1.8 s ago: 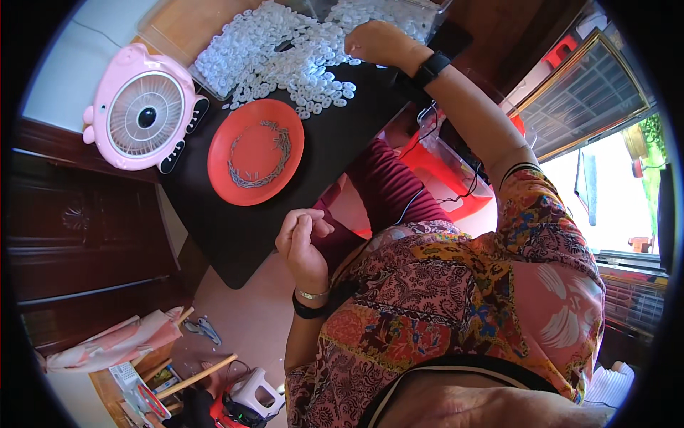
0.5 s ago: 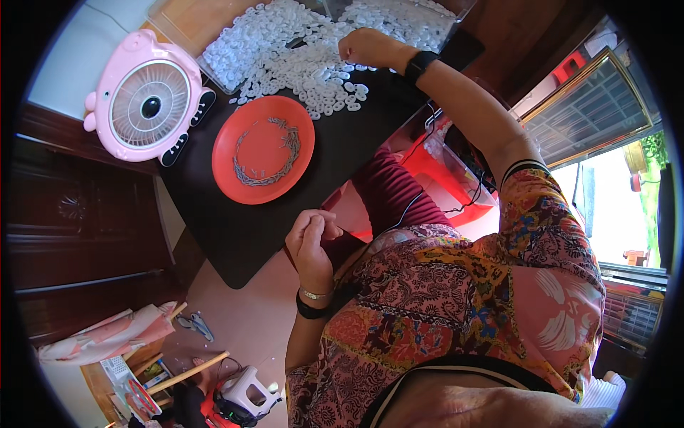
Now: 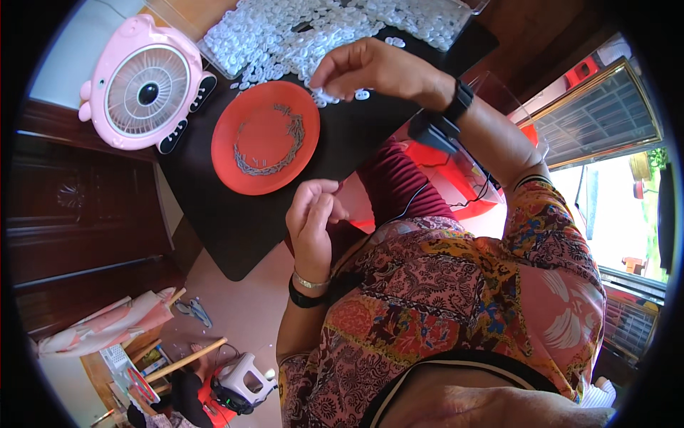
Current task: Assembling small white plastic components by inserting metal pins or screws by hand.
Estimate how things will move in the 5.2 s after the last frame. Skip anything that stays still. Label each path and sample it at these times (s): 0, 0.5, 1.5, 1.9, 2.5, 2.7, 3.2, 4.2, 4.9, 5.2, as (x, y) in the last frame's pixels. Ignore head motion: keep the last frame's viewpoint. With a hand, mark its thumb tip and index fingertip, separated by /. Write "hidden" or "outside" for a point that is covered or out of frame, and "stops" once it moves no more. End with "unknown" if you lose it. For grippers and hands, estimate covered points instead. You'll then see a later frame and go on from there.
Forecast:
white oval plastic piece: (318, 94) (299, 178) (284, 197) (291, 196) (283, 197) (277, 198) (288, 186) (306, 187) (311, 189) (312, 189)
small metal pin: hidden hidden hidden hidden hidden hidden (303, 153) hidden hidden (314, 185)
left hand: (325, 193)/(334, 188) (299, 182)/(311, 187) (281, 199)/(292, 201) (290, 198)/(300, 200) (282, 200)/(293, 202) (277, 200)/(289, 201) (287, 187)/(297, 192) (307, 191)/(309, 200) (310, 194)/(318, 202) (311, 194)/(319, 201)
right hand: (330, 91)/(316, 87) (308, 178)/(300, 173) (267, 147)/(264, 149) (276, 154)/(278, 150) (281, 139)/(277, 134) (276, 137)/(270, 134) (306, 144)/(303, 148) (316, 183)/(320, 174) (312, 178)/(315, 176) (309, 182)/(314, 182)

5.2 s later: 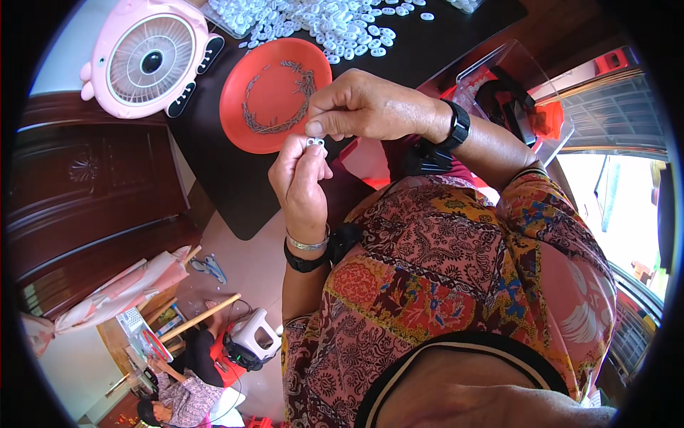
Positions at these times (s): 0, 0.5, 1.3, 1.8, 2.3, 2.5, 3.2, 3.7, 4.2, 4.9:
small metal pin: (316, 137) (318, 139) hidden hidden (321, 141) (319, 144) (307, 147) (314, 149) (317, 142) (324, 143)
white oval plastic piece: (377, 51) (377, 51) (377, 51) (377, 51) (375, 51) (364, 58) (324, 151) (333, 151) (332, 132) (329, 132)
left hand: (314, 147)/(323, 154) (317, 148)/(325, 158) (324, 149)/(329, 161) (319, 146)/(328, 155) (314, 150)/(322, 162) (311, 153)/(320, 163) (298, 157)/(311, 161) (305, 159)/(316, 164) (314, 154)/(322, 162) (322, 152)/(325, 166)
right hand: (310, 135)/(318, 134) (313, 137)/(320, 134) (323, 147)/(340, 138) (330, 142)/(338, 126) (378, 52)/(379, 47) (368, 60)/(368, 54) (336, 157)/(323, 146) (336, 169)/(326, 154) (335, 141)/(326, 133) (335, 132)/(323, 126)

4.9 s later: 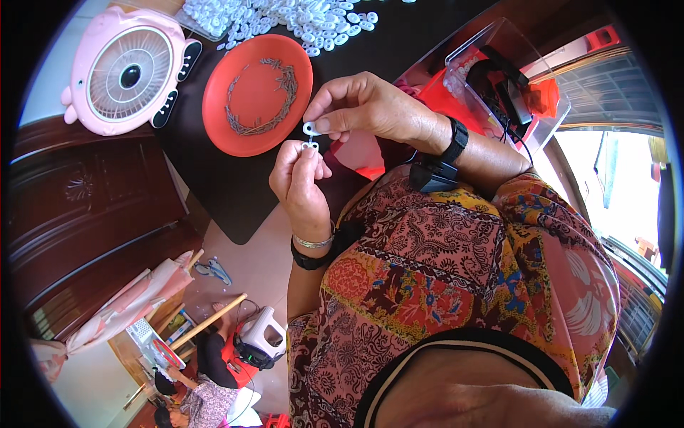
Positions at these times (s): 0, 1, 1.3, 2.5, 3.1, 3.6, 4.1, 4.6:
white oval plastic piece: (311, 128) (309, 136) (307, 131) (318, 139) (314, 152) hidden hidden hidden
left hand: (308, 149)/(313, 163) (311, 145)/(318, 158) (307, 143)/(319, 155) (300, 142)/(321, 149) (299, 152)/(318, 162) (286, 162)/(308, 165) unknown
right hand: (319, 127)/(307, 122) (319, 139)/(308, 134) (322, 150)/(304, 135) (322, 158)/(309, 139) (321, 162)/(308, 146) unknown

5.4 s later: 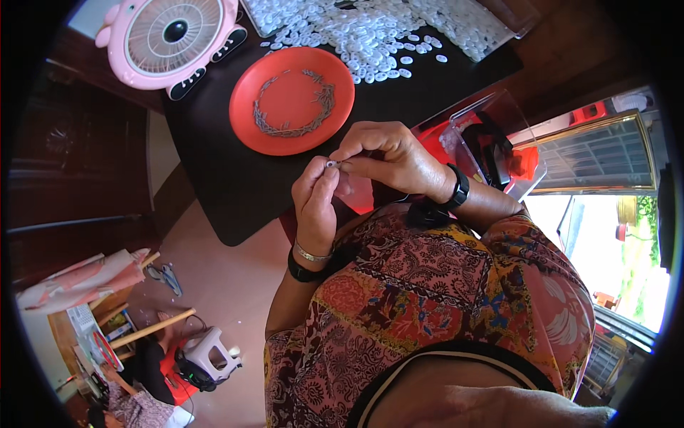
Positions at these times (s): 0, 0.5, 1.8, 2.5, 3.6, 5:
white oval plastic piece: hidden hidden (400, 74) (400, 74) (400, 74) (348, 152)
right hand: (345, 169)/(338, 163) (325, 94)/(324, 89) (347, 156)/(338, 151) (345, 153)/(342, 158) (408, 70)/(406, 63) (345, 153)/(332, 143)

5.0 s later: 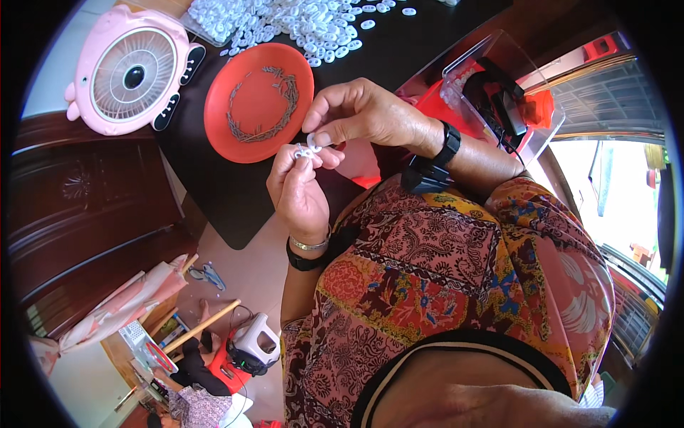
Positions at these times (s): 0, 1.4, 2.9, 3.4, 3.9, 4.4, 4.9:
white oval plastic piece: (302, 154) (319, 157) (321, 152) (315, 153) stops
small metal pin: (300, 148) (319, 151) hidden hidden hidden hidden hidden
left hand: (300, 157)/(316, 161) (316, 158)/(319, 176) (306, 152)/(321, 156) (304, 152)/(314, 160) stops
right hand: (320, 140)/(305, 133) (321, 139)/(306, 137) (328, 159)/(311, 144) (324, 160)/(307, 149) stops

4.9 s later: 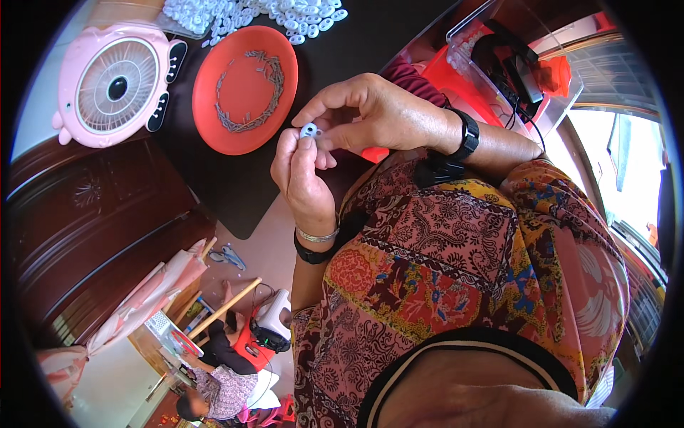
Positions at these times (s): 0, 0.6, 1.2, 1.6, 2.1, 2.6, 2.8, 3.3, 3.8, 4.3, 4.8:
white oval plastic piece: (308, 131) (312, 137) (318, 145) (318, 141) hidden hidden hidden hidden hidden hidden hidden
left hand: (302, 136)/(316, 145) (298, 142)/(312, 163) (303, 151)/(319, 165) (305, 147)/(318, 169) (304, 148)/(321, 161) (311, 148)/(326, 159) unknown
right hand: (323, 143)/(300, 133) (325, 159)/(305, 139) (327, 168)/(318, 148) (328, 161)/(315, 146) unknown

